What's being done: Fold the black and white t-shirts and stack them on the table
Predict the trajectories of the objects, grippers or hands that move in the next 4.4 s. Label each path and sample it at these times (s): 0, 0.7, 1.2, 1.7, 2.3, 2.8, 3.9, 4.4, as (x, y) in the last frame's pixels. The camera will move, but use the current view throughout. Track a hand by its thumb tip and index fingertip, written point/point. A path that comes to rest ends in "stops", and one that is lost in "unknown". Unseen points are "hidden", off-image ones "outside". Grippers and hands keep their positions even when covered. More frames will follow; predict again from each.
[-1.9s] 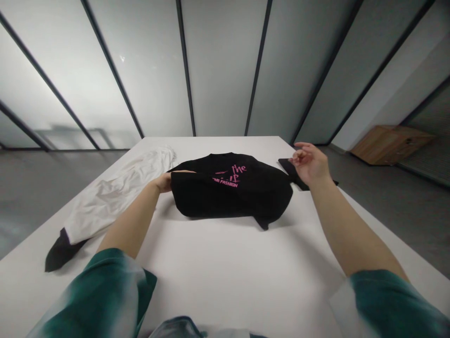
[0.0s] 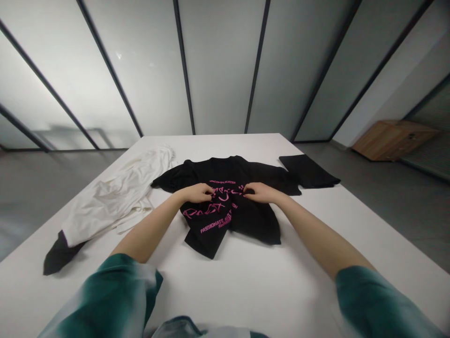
left hand: (211, 200)/(210, 204) (189, 177)/(184, 172) (186, 178)/(180, 166) (236, 208)/(234, 204) (195, 179)/(196, 177) (202, 184)/(200, 181) (200, 185)/(200, 182) (191, 179)/(192, 178)
right hand: (244, 196)/(241, 197) (260, 178)/(265, 173) (272, 172)/(269, 169) (291, 176)/(300, 182) (293, 169)/(295, 164) (296, 162)/(296, 162) (247, 182)/(252, 173) (282, 170)/(277, 172)

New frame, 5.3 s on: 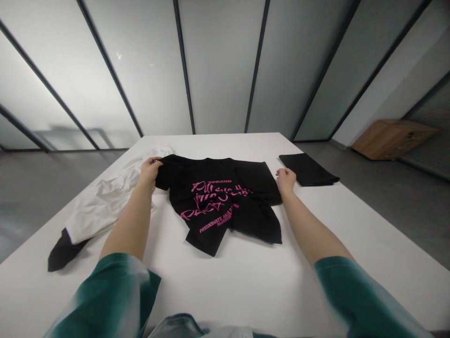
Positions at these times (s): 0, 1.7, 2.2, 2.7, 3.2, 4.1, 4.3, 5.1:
left hand: (163, 163)/(162, 158) (161, 182)/(154, 191) (146, 169)/(137, 166) (170, 168)/(167, 162) (186, 171)/(180, 161) (189, 188)/(183, 179) (182, 180)/(179, 175) (179, 157)/(177, 153)
right hand: (280, 171)/(276, 173) (276, 172)/(273, 175) (276, 172)/(273, 175) (276, 172)/(273, 175) (275, 172)/(272, 176) (274, 171)/(272, 175) (271, 169)/(267, 170) (263, 158)/(265, 158)

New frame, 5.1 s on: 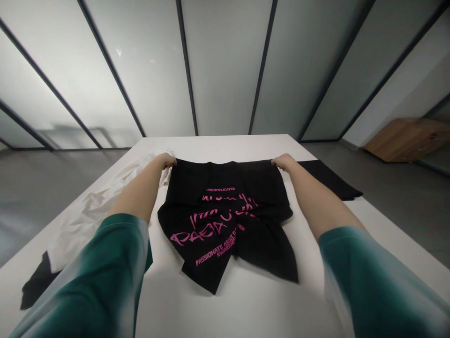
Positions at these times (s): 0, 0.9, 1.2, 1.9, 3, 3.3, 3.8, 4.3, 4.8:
black t-shirt with pink lettering: (226, 214) (227, 196) (230, 196) (229, 198) (228, 196) (226, 184) stops
left hand: (179, 162)/(177, 159) (190, 234)/(192, 218) (195, 230)/(198, 215) (197, 232)/(196, 207) (172, 200)/(178, 196) (178, 189)/(174, 182) (181, 204)/(183, 191) (187, 207)/(184, 195) (176, 195)/(178, 193)
right hand: (271, 165)/(273, 164) (272, 228)/(269, 214) (279, 212)/(276, 211) (278, 213)/(277, 201) (286, 197)/(283, 193) (281, 170)/(280, 168) (274, 198)/(273, 187) (284, 197)/(282, 191) (278, 195)/(276, 195)

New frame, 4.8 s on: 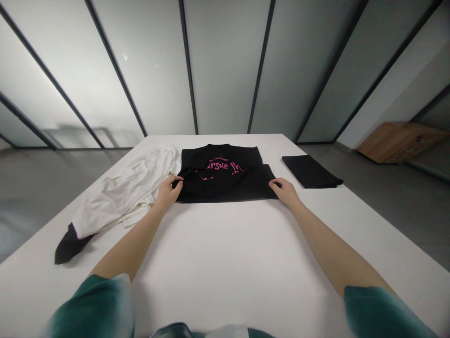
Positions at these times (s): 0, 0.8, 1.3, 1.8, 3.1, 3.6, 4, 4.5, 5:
black t-shirt with pink lettering: (224, 175) (224, 176) (224, 176) (223, 163) (228, 172) (228, 177) (227, 177) (227, 176) (229, 188)
left hand: (180, 182)/(182, 181) (172, 166)/(172, 166) (179, 173)/(179, 170) (177, 140)/(170, 134) (169, 179)/(167, 178) (179, 182)/(177, 180) (178, 181)/(176, 182) (182, 188)/(180, 185) (174, 186)/(172, 182)
right hand: (270, 184)/(269, 184) (275, 170)/(272, 167) (272, 169)/(268, 170) (269, 143)/(273, 138) (291, 172)/(293, 177) (279, 182)/(276, 179) (279, 181)/(276, 181) (279, 187)/(278, 185) (295, 189)/(297, 187)

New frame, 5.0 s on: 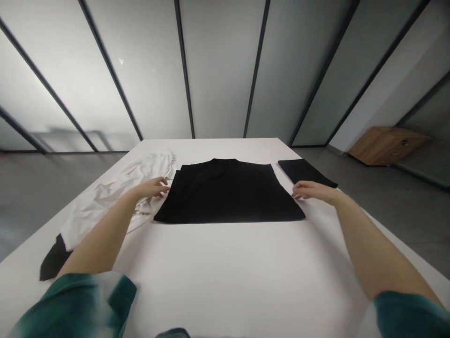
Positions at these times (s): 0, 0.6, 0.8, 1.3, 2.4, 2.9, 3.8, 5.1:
black t-shirt with pink lettering: (227, 192) (226, 193) (226, 187) (228, 186) (227, 183) (227, 187) (232, 188) (233, 158)
left hand: (171, 191)/(169, 187) (177, 168)/(173, 167) (178, 159)/(173, 159) (189, 157)/(186, 151) (182, 192)/(183, 188) (199, 221)/(205, 219) (226, 169)/(222, 159) (195, 121)/(193, 115)
right hand: (292, 192)/(293, 190) (274, 167)/(273, 167) (278, 161)/(277, 161) (269, 159)/(272, 155) (278, 192)/(278, 189) (283, 164)/(285, 158) (255, 202)/(253, 194) (287, 125)/(286, 127)

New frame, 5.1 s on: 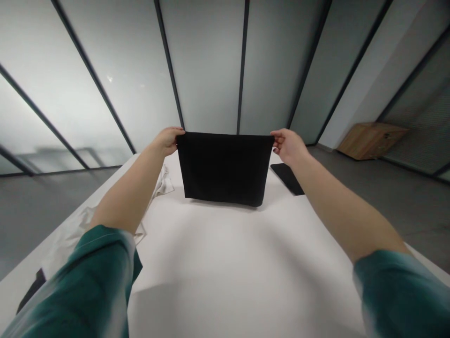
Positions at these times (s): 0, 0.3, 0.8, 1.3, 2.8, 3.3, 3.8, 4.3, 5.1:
black t-shirt with pink lettering: (224, 168) (225, 143) (222, 191) (221, 191) (220, 200) stops
left hand: (184, 134)/(182, 129) (182, 125)/(179, 115) (189, 200)/(184, 197) (185, 213)/(192, 202) (201, 200)/(192, 190) (208, 217)/(205, 203) (211, 233)/(212, 217) (201, 207)/(204, 209) (202, 231)/(211, 215)
right hand: (274, 132)/(273, 134) (280, 128)/(279, 130) (262, 195)/(260, 193) (254, 198)/(249, 196) (249, 196)/(248, 188) (245, 211)/(236, 206) (240, 213)/(241, 215) (240, 223)/(234, 196) (247, 203)/(244, 202)

